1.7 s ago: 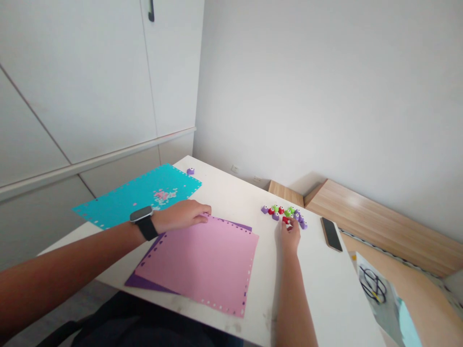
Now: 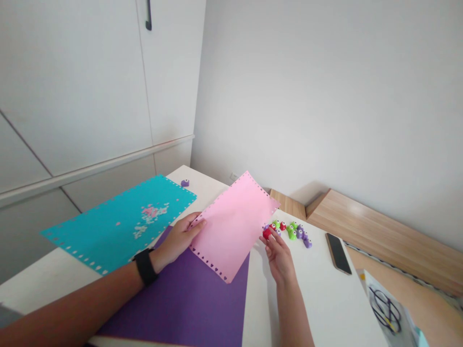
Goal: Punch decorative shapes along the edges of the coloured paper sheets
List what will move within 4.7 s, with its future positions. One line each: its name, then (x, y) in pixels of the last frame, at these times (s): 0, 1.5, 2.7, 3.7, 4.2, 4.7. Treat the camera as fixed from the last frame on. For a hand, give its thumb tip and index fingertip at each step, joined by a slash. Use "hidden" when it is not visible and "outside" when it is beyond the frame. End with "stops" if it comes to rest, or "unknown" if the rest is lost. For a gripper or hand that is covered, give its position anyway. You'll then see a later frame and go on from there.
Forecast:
left hand: (206, 221)/(210, 215) (211, 230)/(215, 225) (220, 221)/(220, 216) (215, 217)/(215, 218) (215, 218)/(213, 222) (216, 219)/(213, 222)

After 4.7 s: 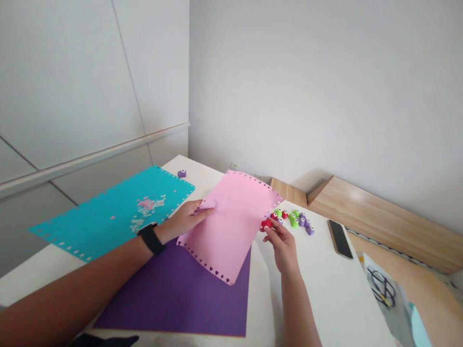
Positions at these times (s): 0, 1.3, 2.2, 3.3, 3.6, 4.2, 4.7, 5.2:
red googly-eyed craft punch: (266, 225) (261, 232) (262, 230) (261, 228) stops
right hand: (268, 229)/(268, 219) (265, 235)/(264, 228) (264, 233)/(263, 227) (263, 233)/(263, 225) (262, 233)/(262, 225) (259, 233)/(261, 224) (257, 230)/(257, 226) (258, 228)/(257, 226)

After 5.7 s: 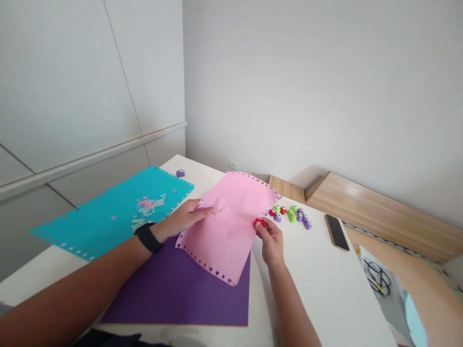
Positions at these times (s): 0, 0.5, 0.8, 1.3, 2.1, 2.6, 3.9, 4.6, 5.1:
pink paper sheet: (228, 225) (227, 221) (227, 221) (227, 220) (226, 225) (226, 225) (226, 226) (226, 218) (221, 215)
red googly-eyed craft punch: (258, 223) (257, 223) (257, 224) (256, 224) (257, 224) (257, 223) (259, 223) (259, 224) (270, 221)
left hand: (215, 211)/(216, 211) (213, 209)/(215, 207) (213, 210)/(215, 209) (212, 208)/(215, 206) (214, 213)/(216, 213) (214, 214)/(216, 213) (214, 219)/(214, 219) (212, 207)/(211, 208) (210, 206)/(208, 203)
right hand: (258, 224)/(258, 221) (259, 227)/(260, 219) (258, 227)/(259, 221) (257, 229)/(258, 221) (259, 226)/(259, 220) (258, 224)/(258, 220) (259, 224)/(258, 221) (262, 227)/(261, 220) (275, 219)/(269, 218)

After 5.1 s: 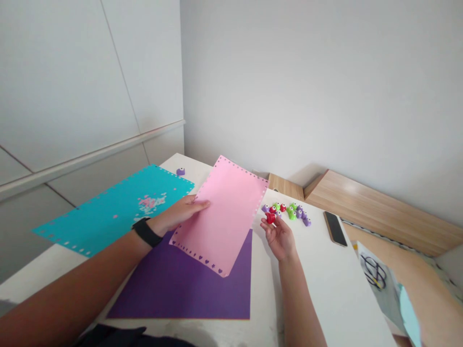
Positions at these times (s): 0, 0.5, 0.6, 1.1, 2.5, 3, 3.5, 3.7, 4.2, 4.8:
pink paper sheet: (222, 213) (224, 219) (223, 220) (218, 246) (213, 247) (204, 245) (202, 247) (210, 247) (214, 258) (215, 253)
red googly-eyed craft punch: (271, 218) (263, 233) (262, 233) (250, 235) (243, 238) (198, 198) hidden hidden hidden (204, 194)
left hand: (211, 204)/(209, 202) (213, 207)/(214, 205) (213, 208)/(215, 206) (233, 224)/(232, 217) (234, 227)/(234, 232) (238, 254)/(239, 256) (240, 255)/(242, 255) (242, 262)/(242, 260) (217, 238)/(216, 207) (212, 222)/(215, 217)
right hand: (276, 216)/(269, 216) (259, 221)/(259, 226) (259, 222)/(259, 228) (246, 223)/(246, 226) (240, 225)/(240, 230) (190, 202)/(190, 204) (191, 190)/(191, 183) (216, 189)/(217, 188) (210, 190)/(214, 189) (245, 185)/(244, 184)

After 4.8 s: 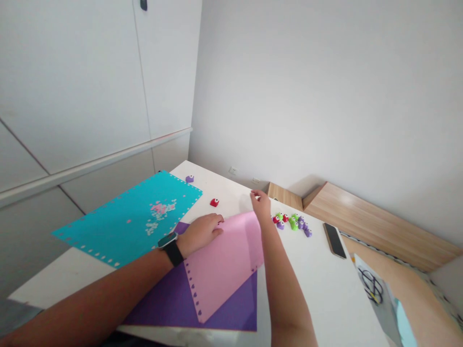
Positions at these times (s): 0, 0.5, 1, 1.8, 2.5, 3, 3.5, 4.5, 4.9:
pink paper sheet: (224, 260) (226, 232) (231, 214) (232, 215) (236, 215) (237, 218) (237, 224) (238, 221) (237, 215)
purple googly-eyed craft punch: (270, 218) (272, 217) (266, 221) (263, 222) (264, 223) (265, 222) (264, 224) stops
left hand: (222, 230)/(224, 224) (219, 211)/(218, 206) (217, 202)/(215, 203) (218, 202)/(217, 204) (220, 204)/(219, 206) (226, 215)/(230, 211) (228, 214)/(230, 209) (225, 210)/(227, 206) (228, 213)/(229, 216)
right hand: (252, 195)/(251, 193) (271, 219)/(270, 216) (265, 225)/(269, 222) (262, 226)/(266, 223) (262, 226)/(268, 223) (263, 226)/(269, 224) (262, 228)/(267, 224) (261, 230)/(262, 223) (261, 230)/(263, 221)

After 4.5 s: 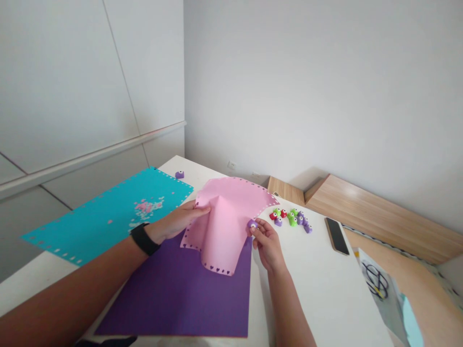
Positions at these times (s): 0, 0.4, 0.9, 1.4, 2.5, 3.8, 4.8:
left hand: (212, 209)/(216, 203) (214, 212)/(217, 214) (214, 214)/(214, 214) (213, 214)/(215, 212) (214, 215)/(214, 214) (215, 214)/(211, 215) (216, 214)/(215, 212)

